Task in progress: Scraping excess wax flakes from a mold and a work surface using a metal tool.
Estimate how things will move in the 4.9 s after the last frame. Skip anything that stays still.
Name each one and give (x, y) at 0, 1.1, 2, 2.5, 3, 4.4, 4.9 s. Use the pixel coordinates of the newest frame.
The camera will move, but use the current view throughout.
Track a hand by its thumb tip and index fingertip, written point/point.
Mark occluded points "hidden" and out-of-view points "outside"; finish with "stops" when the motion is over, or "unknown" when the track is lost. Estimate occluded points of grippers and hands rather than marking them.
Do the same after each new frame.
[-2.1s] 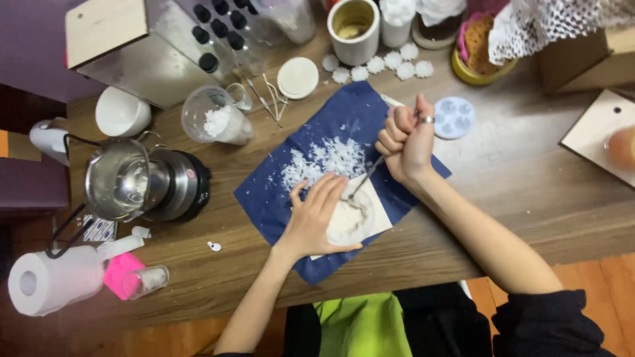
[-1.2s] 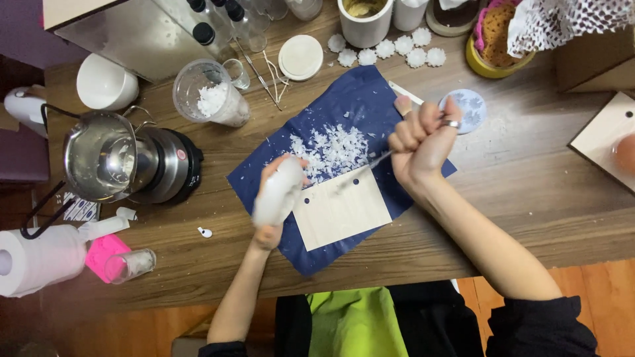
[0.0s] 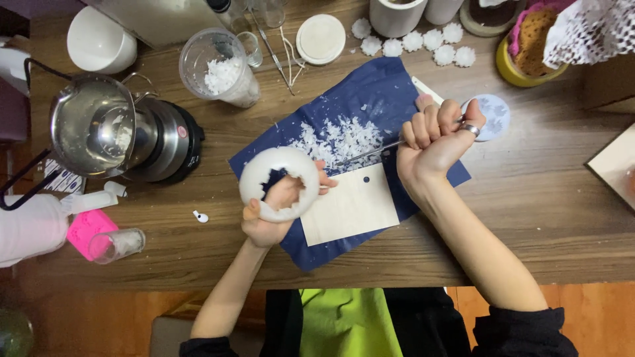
white wax ring: (280, 183) (295, 177) (303, 179) (299, 180) (284, 171) (341, 208) (346, 208)
metal scraping tool: (369, 154) (386, 147) (387, 152) (382, 163) (349, 169) (334, 194) (302, 200)
left hand: (247, 205)/(315, 165) (263, 199)/(330, 154) (276, 181)/(326, 165) (321, 220)/(301, 136) (307, 204)/(277, 131) (362, 244)/(337, 160) (360, 244)/(338, 168)
right hand: (475, 102)/(447, 134) (497, 101)/(467, 132) (503, 93)/(474, 129) (484, 100)/(456, 136) (439, 116)/(419, 151) (398, 223)/(396, 237) (319, 242)/(349, 247)

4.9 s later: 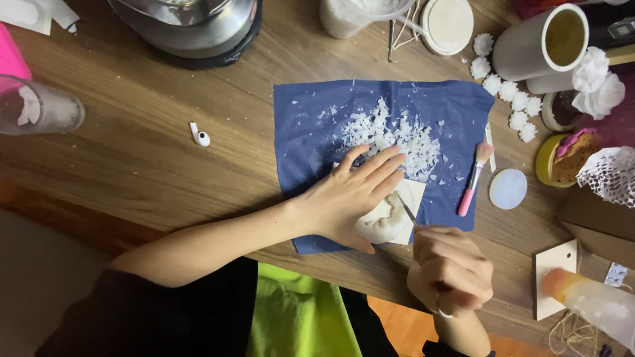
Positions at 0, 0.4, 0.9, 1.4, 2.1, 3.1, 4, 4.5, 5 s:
white wax ring: (379, 213) (386, 216) (382, 216) (382, 215) (391, 215) (403, 216) (390, 215) (380, 212) (380, 213)
metal scraping tool: (408, 211) (415, 205) (441, 195) (441, 191) (434, 184) (446, 184) (445, 226) (427, 221) (419, 207)
left hand: (371, 251)/(397, 173) (373, 255)/(396, 180) (371, 256)/(397, 174) (378, 264)/(407, 208) (386, 242)/(413, 193) (399, 226)/(413, 141) (380, 277)/(401, 216) (372, 250)/(384, 197) (370, 247)/(382, 201)
right hand: (472, 295)/(434, 283) (470, 212)/(481, 241) (589, 188)/(523, 210) (537, 180)/(510, 203) (540, 189)/(507, 205) (557, 199)/(521, 214) (541, 318)/(474, 289) (498, 315)/(439, 285) (515, 293)/(449, 273)

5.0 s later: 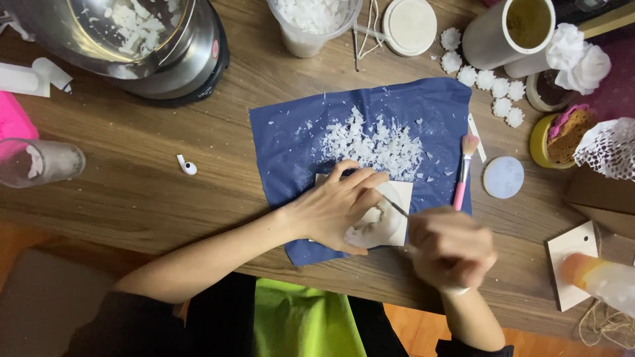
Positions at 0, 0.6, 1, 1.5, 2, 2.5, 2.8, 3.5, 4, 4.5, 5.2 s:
white wax ring: (372, 216) (368, 220) (370, 219) (374, 215) (374, 216) (369, 216) (371, 217) (387, 214) (385, 211) (387, 211) (374, 219)
metal scraping tool: (396, 207) (415, 194) (418, 207) (411, 211) (400, 205) (411, 190) (419, 190) (462, 179) (443, 164) (435, 165) (432, 211)
left hand: (367, 251)/(371, 204) (362, 256)/(367, 203) (362, 256)/(368, 206) (369, 255)/(373, 203) (369, 248)/(374, 205) (371, 248)/(369, 204) (373, 249)/(367, 204) (388, 255)/(403, 182) (384, 208)/(388, 147) (390, 205)/(404, 170) (374, 201)/(386, 178)
right hand: (487, 282)/(436, 269) (538, 166)/(486, 199) (519, 256)/(472, 270) (473, 297)/(434, 288) (471, 265)/(428, 262) (518, 159)/(463, 187) (533, 143)/(479, 180) (628, 180)/(548, 201) (572, 141)/(532, 171) (551, 137)/(516, 168) (567, 264)/(482, 269)

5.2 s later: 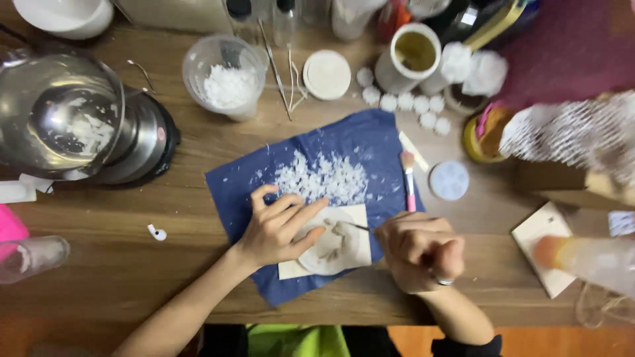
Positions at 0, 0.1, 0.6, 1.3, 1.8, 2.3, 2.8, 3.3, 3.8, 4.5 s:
white wax ring: (327, 243) (327, 242) (327, 244) (329, 234) (334, 234) stops
metal scraping tool: (359, 226) (357, 228) (345, 231) (354, 221) (354, 222) (344, 218) (339, 224) (342, 215) (335, 225) (349, 211)
left hand: (325, 227)/(329, 204) (326, 228)/(329, 207) (327, 228)/(330, 208) (335, 265)/(339, 213) (338, 275)/(341, 197) (336, 265)/(341, 199) (339, 273)/(338, 199) (338, 269)/(340, 194) (336, 267)/(339, 200) (340, 269)/(340, 201)
right hand: (469, 249)/(419, 269) (457, 244)/(415, 265) (405, 245)/(394, 262) (419, 240)/(391, 259) (428, 254)/(393, 267) (384, 287)/(373, 279) (407, 269)/(387, 275) (412, 261)/(388, 269) (366, 293)/(366, 290) (415, 206)/(396, 235)

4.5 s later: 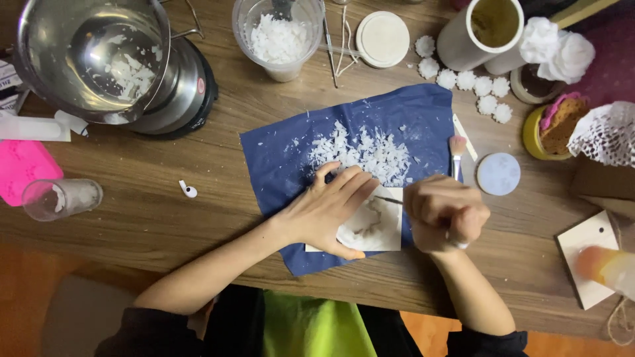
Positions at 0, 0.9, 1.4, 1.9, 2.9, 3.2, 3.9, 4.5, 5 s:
metal scraping tool: (391, 200) (417, 188) (415, 171) (407, 168) (427, 220) (413, 212) (387, 208) (390, 196) (426, 175)
left hand: (364, 256)/(375, 186) (368, 258)/(375, 183) (361, 279)/(377, 196) (369, 247)/(381, 188) (367, 269)/(381, 174) (374, 261)/(382, 175) (370, 256)/(379, 183) (368, 261)/(376, 185) (371, 260)/(381, 185)
right hand: (474, 207)/(438, 233) (514, 122)/(475, 162) (527, 119)/(494, 155) (511, 127)/(487, 156) (523, 301)/(463, 294) (493, 279)/(444, 279) (447, 277)/(412, 261) (473, 133)/(444, 172) (567, 139)/(512, 173)

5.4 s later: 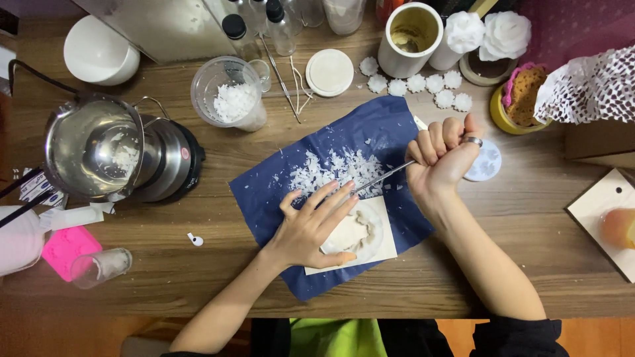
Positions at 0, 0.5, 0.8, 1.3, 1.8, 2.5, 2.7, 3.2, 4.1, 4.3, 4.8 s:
white wax ring: (350, 231) (351, 234) (349, 232) (353, 234) (354, 235) (358, 233) (345, 230) (360, 239) (358, 239) (356, 238) (351, 238)
metal scraping tool: (384, 177) (391, 180) (387, 182) (366, 215) (357, 231) (361, 228) (359, 226) (356, 221) (364, 203) (368, 215) (343, 238)
left hand: (359, 256)/(359, 200) (352, 248)/(344, 185) (353, 253)/(338, 181) (360, 280)/(357, 194) (355, 237)/(355, 198) (347, 243)/(355, 204) (357, 263)/(354, 204) (368, 277)/(360, 204) (364, 276)/(356, 204) stops
right hand: (472, 113)/(453, 150) (488, 115)/(471, 157) (496, 127)/(471, 169) (443, 222)/(417, 251) (372, 324)/(370, 302) (345, 304)/(349, 286) (369, 271)/(357, 269) (417, 240)/(402, 256) (432, 134)/(433, 175) (451, 195)/(434, 230) (370, 332)/(392, 322)

